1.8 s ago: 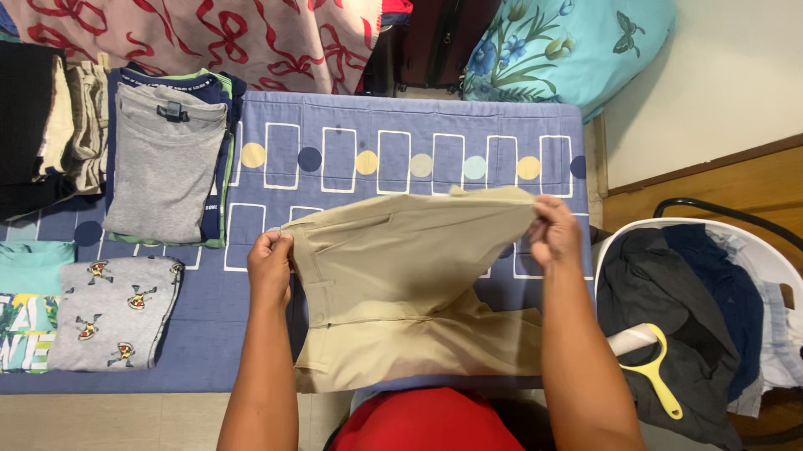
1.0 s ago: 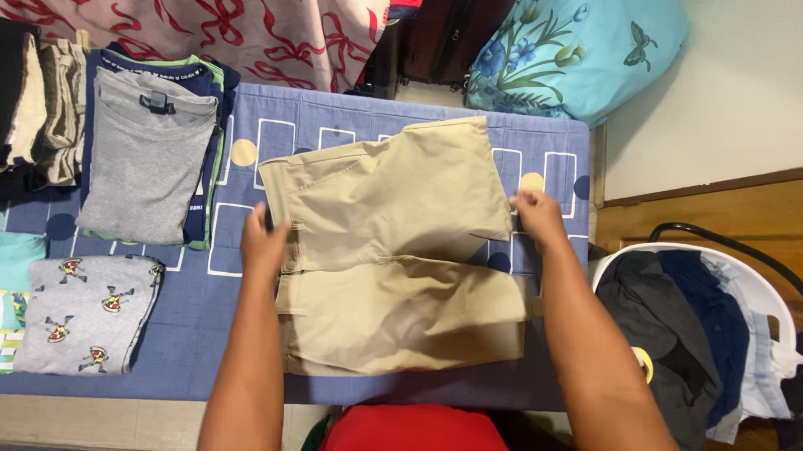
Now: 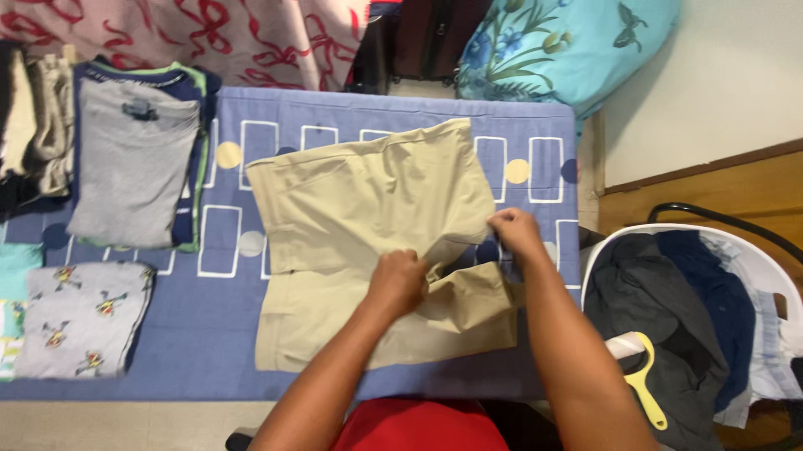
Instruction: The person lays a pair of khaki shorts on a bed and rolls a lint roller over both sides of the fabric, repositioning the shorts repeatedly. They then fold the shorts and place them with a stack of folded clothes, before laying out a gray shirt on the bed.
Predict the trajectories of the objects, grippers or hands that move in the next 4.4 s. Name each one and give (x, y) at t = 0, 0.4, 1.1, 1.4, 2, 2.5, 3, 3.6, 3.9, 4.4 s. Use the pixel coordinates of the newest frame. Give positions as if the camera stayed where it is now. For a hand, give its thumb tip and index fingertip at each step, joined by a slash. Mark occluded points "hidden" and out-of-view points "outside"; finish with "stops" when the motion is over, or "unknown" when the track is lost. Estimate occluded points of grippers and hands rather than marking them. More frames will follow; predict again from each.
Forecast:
khaki shorts: (383, 244) (412, 245) (405, 242) (397, 252) stops
yellow lint roller: (636, 368) (636, 368) (636, 368) (636, 368) (636, 368) (651, 365) (623, 355) (536, 232) (386, 226) (505, 206)
left hand: (422, 275)/(421, 272) (454, 147)/(450, 126) (433, 152)/(429, 127) (326, 292)/(305, 266) (371, 305)/(361, 272) (512, 333)/(512, 298) (570, 353)/(574, 316) (395, 274)/(376, 245) (337, 271)/(322, 244) (326, 266)/(310, 238)
right hand: (490, 219)/(492, 220) (502, 210)/(501, 211) (517, 202)/(525, 193) (468, 244)/(476, 225) (477, 316)/(488, 292) (620, 364)/(631, 347) (653, 396)/(655, 380) (564, 261)/(568, 243) (408, 229)/(408, 216) (529, 209)/(527, 200)

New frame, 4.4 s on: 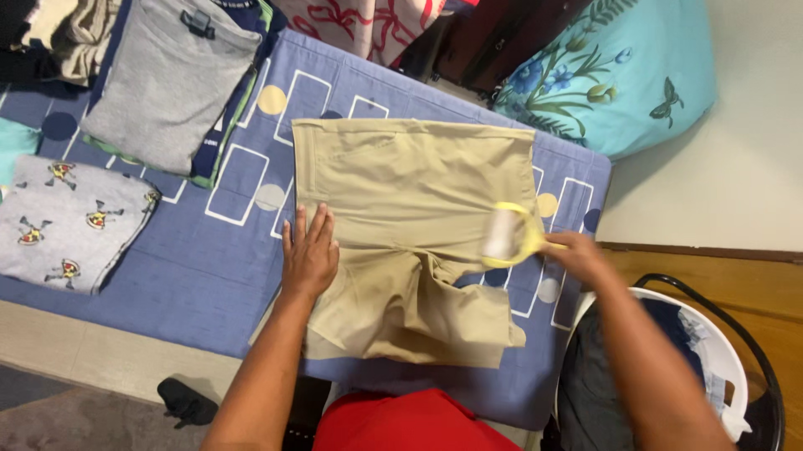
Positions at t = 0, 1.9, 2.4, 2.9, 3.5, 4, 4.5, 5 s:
khaki shorts: (408, 244) (408, 244) (408, 244) (408, 244) (408, 244) (408, 244) (421, 252) (423, 250)
yellow lint roller: (516, 237) (504, 163) (537, 227) (555, 312) (592, 393) (599, 408) stops
left hand: (336, 244)/(328, 212) (336, 202)/(329, 175) (347, 209)/(340, 180) (514, 346)/(524, 317) (546, 397)/(562, 370) (346, 379)/(348, 344) (287, 352)/(298, 330) (302, 293)/(305, 287)
right hand: (540, 247)/(539, 238) (526, 156)/(529, 157) (564, 244)/(563, 240) (577, 351)/(583, 340) (598, 423)/(617, 413) (511, 391)/(529, 368) (526, 366)/(528, 363) (573, 317)/(573, 300)

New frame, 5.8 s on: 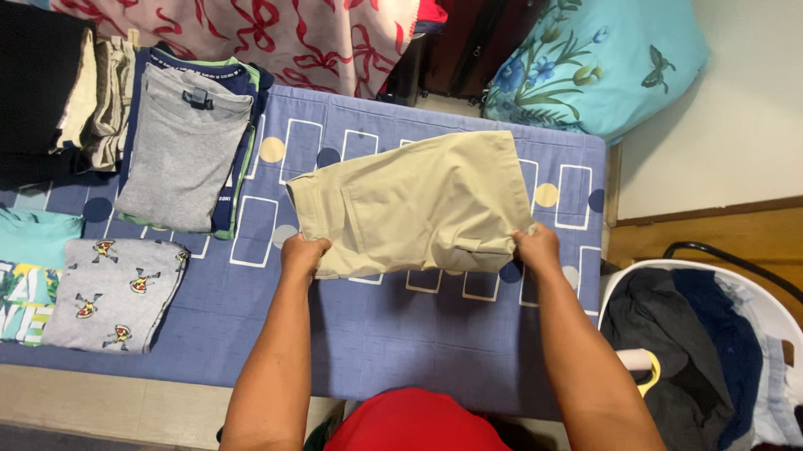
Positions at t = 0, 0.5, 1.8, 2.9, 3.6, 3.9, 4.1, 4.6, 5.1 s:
khaki shorts: (414, 207) (438, 299) (444, 265) (457, 200) (447, 216) (437, 230) (438, 229) (441, 236) (435, 233)
left hand: (329, 241)/(317, 240) (334, 307)/(334, 299) (343, 176)/(329, 170) (331, 230)/(326, 233) (310, 249)/(306, 241) (302, 272)/(296, 265) (299, 270)/(282, 256) (433, 393)/(437, 380) (487, 391)/(462, 380)
right hand: (514, 233)/(521, 231) (551, 352)/(554, 345) (580, 195)/(589, 188) (573, 262)/(566, 266) (552, 310)/(558, 312) (506, 367)/(505, 366) (501, 375)/(498, 378) (548, 306)/(559, 297) (550, 295)/(555, 290)

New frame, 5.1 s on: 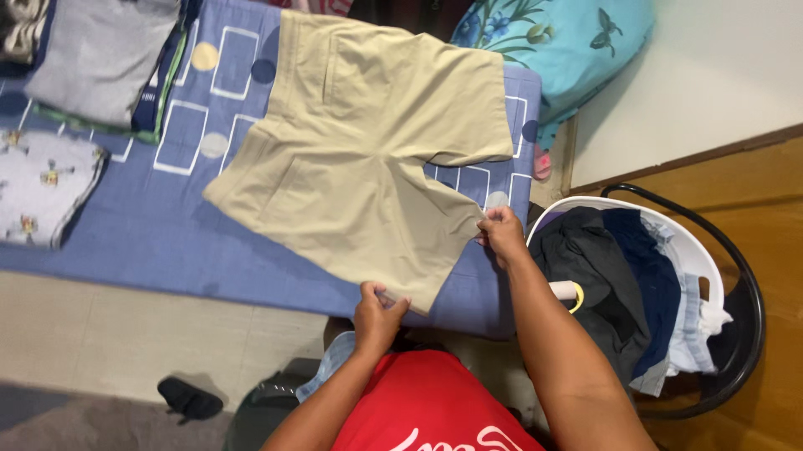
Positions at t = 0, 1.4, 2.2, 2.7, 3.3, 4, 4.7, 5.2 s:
yellow lint roller: (568, 296) (597, 304) (468, 225) (467, 221) (461, 216) (463, 242) (400, 198) (368, 185)
left hand: (404, 299)/(382, 290) (459, 257)/(474, 231) (398, 203)/(405, 175) (412, 301)/(429, 277) (410, 312)/(423, 288) (400, 318)/(411, 301) (282, 185)/(279, 151) (278, 187)/(278, 152)
right hand: (479, 220)/(485, 216) (588, 328)/(603, 321) (479, 249)/(485, 244) (480, 242)/(487, 233) (477, 235)/(481, 229) (481, 259)/(487, 250) (426, 213)/(434, 213) (400, 205)/(410, 203)

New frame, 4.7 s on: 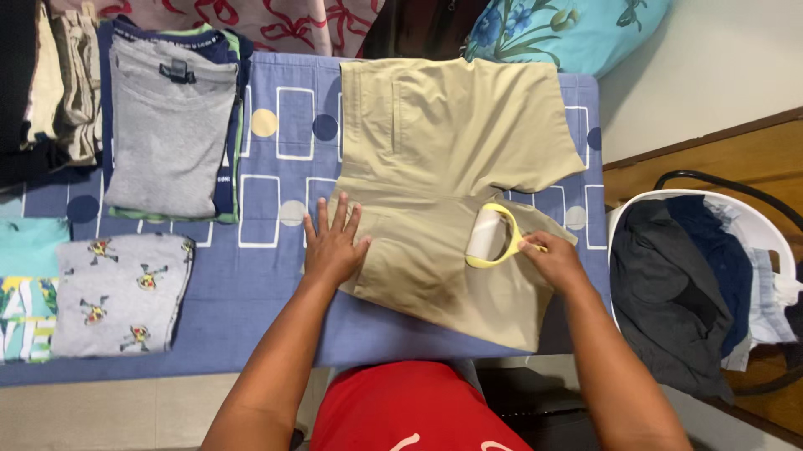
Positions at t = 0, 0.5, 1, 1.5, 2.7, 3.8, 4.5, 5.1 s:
khaki shorts: (445, 198) (445, 198) (445, 198) (445, 198) (440, 197) (444, 216) (440, 193) (440, 193)
yellow lint roller: (496, 237) (459, 227) (460, 275) (512, 316) (517, 225) (508, 72) (449, 124) (587, 170)
left hand: (370, 239)/(358, 204) (363, 241)/(356, 204) (354, 261)/(349, 227) (351, 261)/(346, 226) (349, 204)/(335, 203) (336, 111)/(329, 97) (359, 152)/(346, 127) (356, 167)/(344, 141)
right hand: (515, 243)/(519, 240) (485, 237)/(490, 232) (490, 284)/(493, 279) (534, 325)/(541, 317) (545, 229)/(540, 224) (526, 85)/(529, 67) (472, 135)/(484, 119) (604, 166)/(611, 164)

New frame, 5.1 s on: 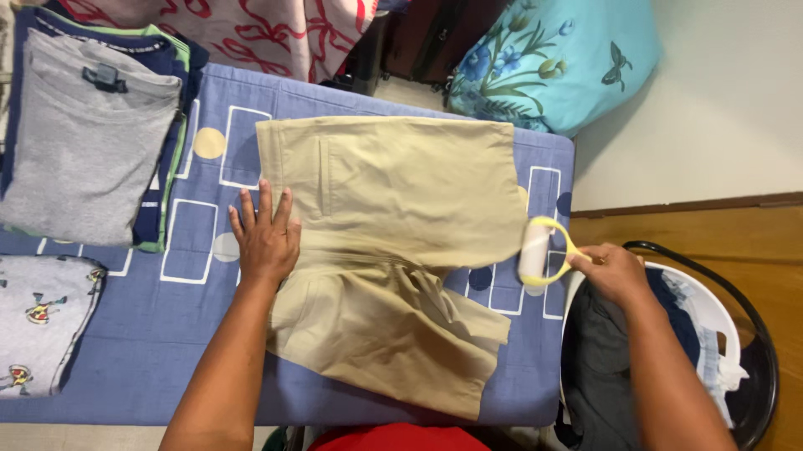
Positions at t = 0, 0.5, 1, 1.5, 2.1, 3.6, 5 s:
khaki shorts: (389, 261) (389, 261) (389, 261) (389, 261) (389, 261) (389, 261) (373, 274)
yellow lint roller: (548, 253) (354, 211) (516, 187) (392, 161) (391, 150) (586, 353) (572, 407)
left hand: (300, 221)/(290, 190) (293, 220)/(288, 191) (292, 219)/(287, 190) (289, 219)/(283, 190) (290, 219)/(285, 190) (531, 345)/(550, 320) (235, 361)/(243, 346)
right hand: (565, 256)/(574, 250) (384, 208)/(392, 196) (537, 193)/(549, 188) (418, 162)/(427, 151) (419, 151)/(427, 144) (575, 370)/(579, 373) (480, 405)/(483, 388)

